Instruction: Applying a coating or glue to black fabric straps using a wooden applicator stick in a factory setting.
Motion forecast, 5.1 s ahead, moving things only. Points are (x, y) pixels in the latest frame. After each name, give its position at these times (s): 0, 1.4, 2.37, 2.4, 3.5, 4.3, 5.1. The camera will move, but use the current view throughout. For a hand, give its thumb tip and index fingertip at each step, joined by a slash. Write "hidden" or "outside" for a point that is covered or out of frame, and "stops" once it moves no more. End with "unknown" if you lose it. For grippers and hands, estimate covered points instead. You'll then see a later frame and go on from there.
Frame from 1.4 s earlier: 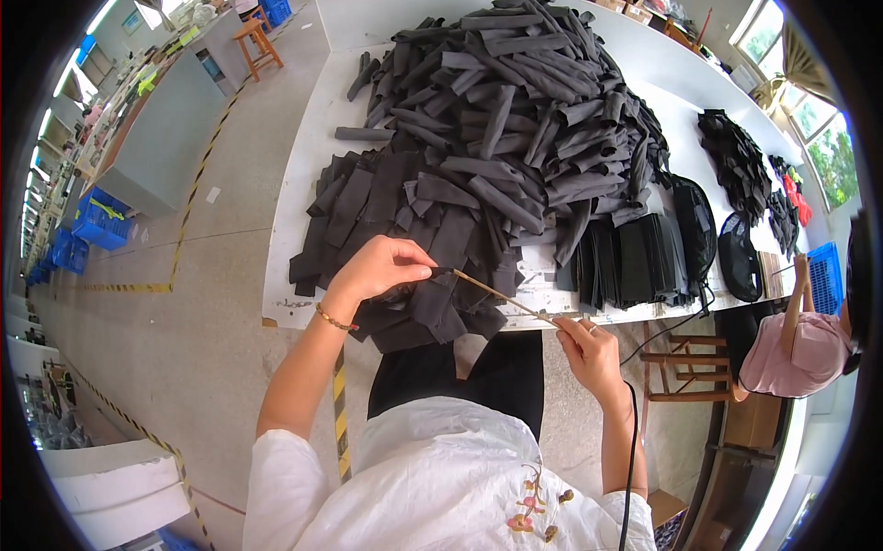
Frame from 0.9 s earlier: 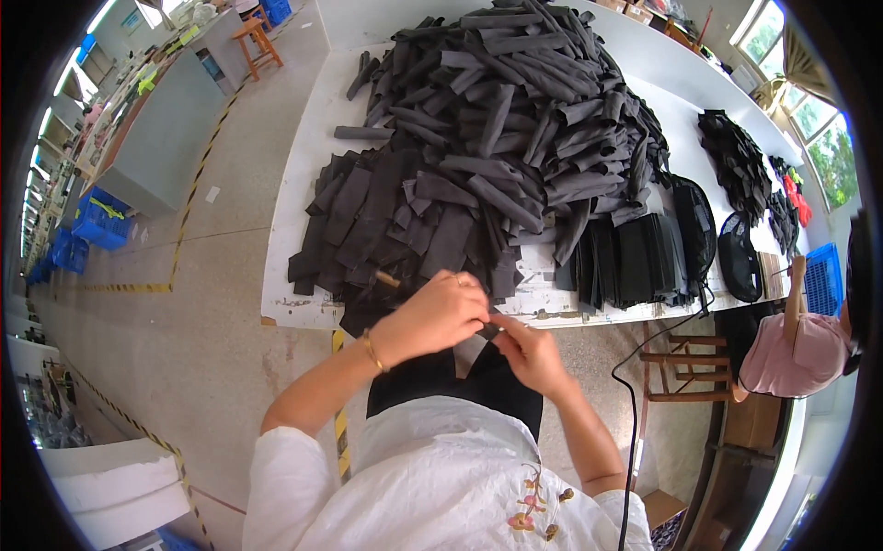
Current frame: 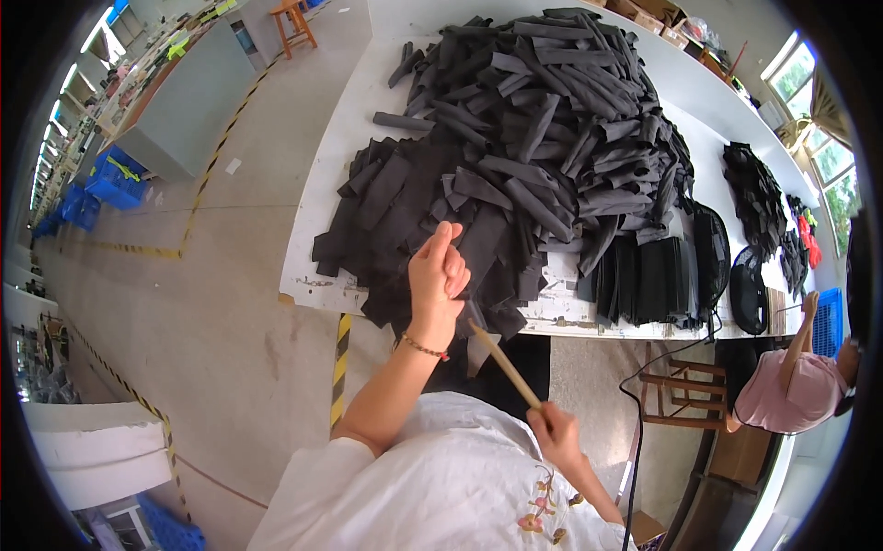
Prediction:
wooden stick: (508, 368) (677, 180) (646, 156) (627, 169) (454, 197) (488, 339) (558, 307)
black fabric strap: (466, 300) (584, 279) hidden hidden (611, 251) stops
black fabric strap: hidden hidden hidden hidden (466, 249) (446, 256) (465, 264)
left hand: (445, 225)/(461, 232) (551, 276)/(552, 256) (431, 194)/(413, 191) (429, 192)/(413, 190) (479, 245)/(493, 249) (400, 188)/(418, 187) (430, 184)/(439, 189)
right hand: (524, 414)/(529, 413) (628, 228)/(611, 240) (635, 202)/(634, 200) (614, 225)/(614, 219) (493, 308)/(488, 296) (514, 394)/(511, 389) (529, 387)/(539, 368)

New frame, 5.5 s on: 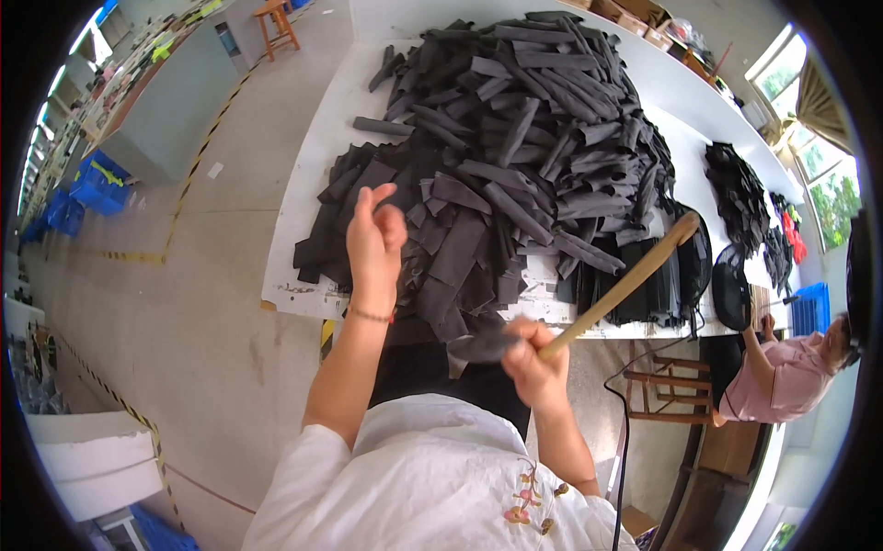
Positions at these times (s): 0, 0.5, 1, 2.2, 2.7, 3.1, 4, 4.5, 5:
wooden stick: (621, 289) (520, 218) (561, 184) (390, 226) (432, 313) (477, 347) (658, 165) (588, 148) (525, 283)
black fabric strap: hidden hidden hidden (414, 245) (399, 258) (427, 276) (545, 284) hidden hidden
left hand: (387, 199)/(410, 202) (492, 294)/(498, 308) (390, 192)/(384, 190) (483, 294)/(481, 286) (403, 236)/(418, 243) (387, 202)/(406, 221) (517, 332)/(517, 359) (389, 314)/(387, 306) (452, 326)/(460, 319)
right hand: (509, 341)/(506, 344) (511, 295)/(509, 302) (561, 247)/(558, 242) (488, 307)/(484, 287) (450, 342)/(448, 341) (499, 395)/(503, 393) (596, 218)/(586, 224) (562, 223)/(559, 212) (524, 338)/(519, 333)

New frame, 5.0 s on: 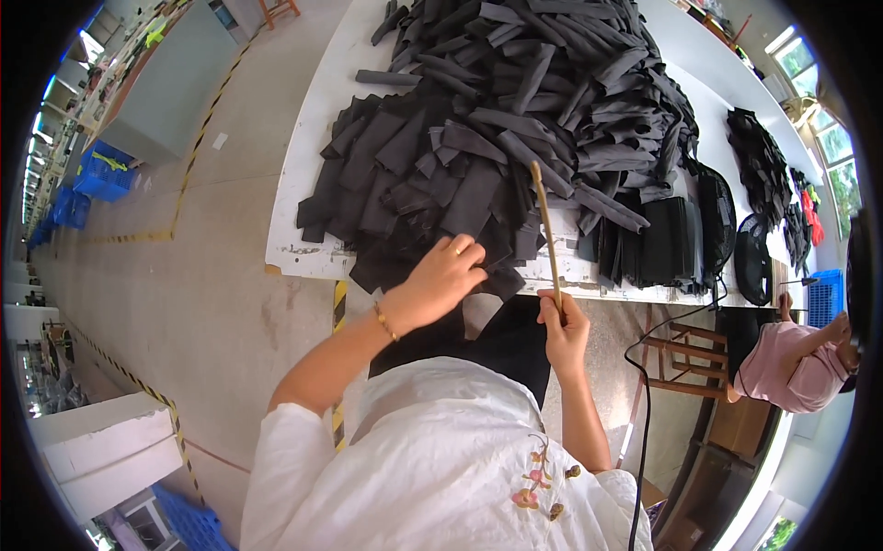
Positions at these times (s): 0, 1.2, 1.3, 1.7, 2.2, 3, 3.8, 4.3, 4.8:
wooden stick: (549, 240) (523, 296) (503, 263) (494, 272) (476, 197) (490, 369) (616, 147) (696, 99) (535, 315)
black fabric strap: hidden (473, 179) (456, 180) (464, 212) (475, 213) (403, 206) (539, 259) hidden hidden
left hand: (471, 284)/(480, 276) (526, 277)/(532, 270) (469, 238)/(446, 213) (440, 175)/(470, 177) (492, 226)/(507, 227) (364, 118)/(388, 120) (530, 284)/(526, 289) (476, 301)/(471, 287) (470, 304)/(469, 294)
right hand: (547, 299)/(541, 294) (529, 320)/(525, 297) (524, 320)/(519, 298) (515, 319)/(508, 301) (494, 291)/(487, 299) (522, 423)/(519, 418) (576, 238)/(568, 250) (676, 150)/(662, 148) (597, 354)/(594, 343)

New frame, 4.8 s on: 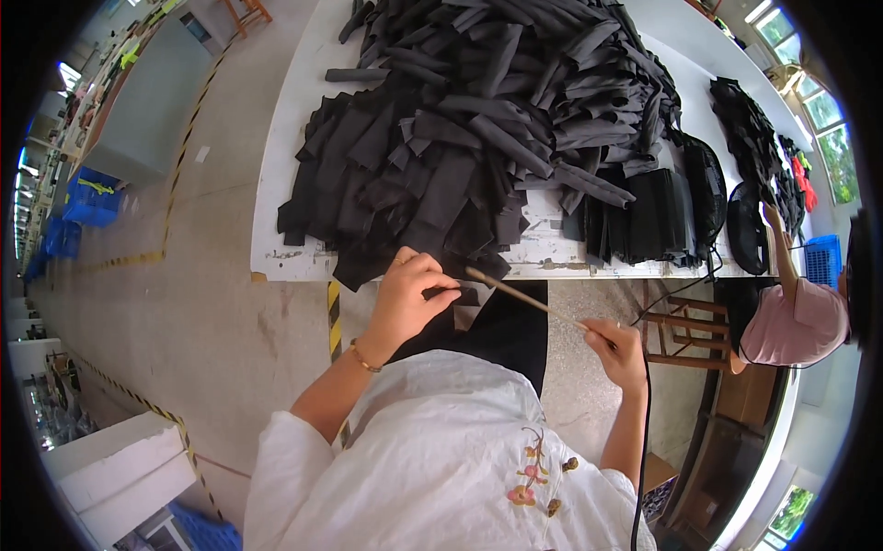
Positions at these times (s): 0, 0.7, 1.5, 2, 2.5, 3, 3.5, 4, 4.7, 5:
wooden stick: (524, 298) (414, 258) (476, 344) (531, 150) (727, 131) (572, 130) (726, 38) (538, 167) (519, 239) (507, 266)
black fabric strap: (448, 280) (442, 273) (393, 272) (463, 251) (607, 190) (496, 234) (615, 75) hidden hidden hidden
black fabric strap: (446, 190) (446, 190) (446, 190) (446, 190) (446, 190) (446, 190) (446, 190) (446, 190) (464, 190) (455, 197)
left hand: (455, 292)/(453, 281) (500, 327)/(506, 312) (331, 175)/(359, 174) (414, 182)/(432, 173) (490, 306)/(486, 326) (485, 194)/(499, 202) (488, 269)/(492, 268) (437, 198)/(429, 191) (447, 184)/(435, 185) (446, 179)/(433, 169)
right hand: (591, 334)/(587, 323) (526, 333)/(520, 315) (521, 387)/(521, 392) (497, 250)/(495, 250) (659, 166)/(645, 182) (525, 221)/(520, 237) (664, 77)/(650, 93) (554, 244)/(547, 239) (545, 307)/(539, 303) (540, 329)/(535, 322)

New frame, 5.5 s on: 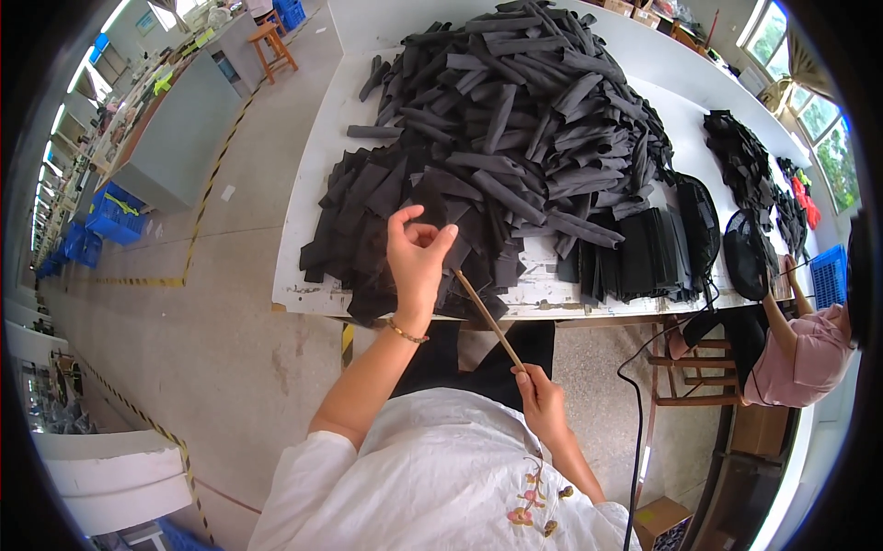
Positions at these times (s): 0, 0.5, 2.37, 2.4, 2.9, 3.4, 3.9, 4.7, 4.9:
wooden stick: (490, 320) (453, 254) (454, 269) (453, 251) (537, 212) (502, 207) (528, 232) (535, 209) (545, 246)
black fabric strap: (439, 227) (453, 263) (457, 298) (457, 296) (479, 289) (479, 292) (476, 334) hidden hidden
left hand: (454, 230)/(425, 212) (464, 272)/(479, 274) (426, 222)/(438, 231) (434, 227)/(446, 236) (469, 271)/(479, 280) (482, 282)/(480, 287) (492, 314)/(495, 331) (443, 277)/(428, 268) (453, 277)/(441, 269)
right hand: (519, 374)/(517, 369) (489, 334)/(477, 330) (477, 335)/(489, 319) (469, 322)/(479, 307) (497, 304)/(501, 309) (504, 292)/(508, 289) (512, 316)/(515, 320) (548, 277)/(539, 283) (553, 313)/(544, 320)

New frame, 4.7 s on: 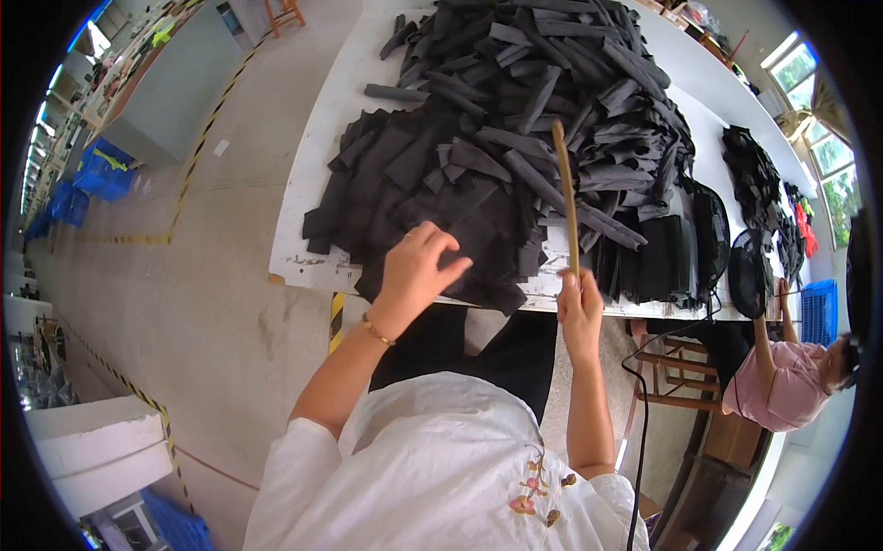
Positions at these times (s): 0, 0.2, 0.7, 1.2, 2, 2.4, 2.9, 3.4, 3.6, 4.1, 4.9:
wooden stick: (568, 200) (571, 239) (503, 307) (509, 311) (496, 333) (476, 303) (512, 299) (581, 190) (641, 177) (661, 160) (549, 294)
black fabric strap: hidden hidden (457, 243) (488, 266) (475, 264) (450, 234) (480, 280) (520, 276) (546, 281) hidden hidden
left hand: (464, 260)/(451, 249) (472, 260)/(460, 250) (453, 211)/(446, 217) (485, 256)/(476, 259) (454, 203)/(484, 216) (446, 203)/(467, 220) (429, 200)/(444, 211) (511, 292)/(512, 294) (516, 333)/(505, 356) (484, 246)/(487, 239) (525, 227)/(530, 221)
right hand: (573, 273)/(562, 277) (572, 308)/(561, 314) (538, 369)/(530, 363) (520, 340)/(516, 327) (511, 383)/(508, 387) (497, 356)/(490, 354) (501, 337)/(518, 321) (535, 272)/(537, 283) (590, 241)/(581, 252) (646, 224)/(641, 215) (571, 353)/(572, 345)

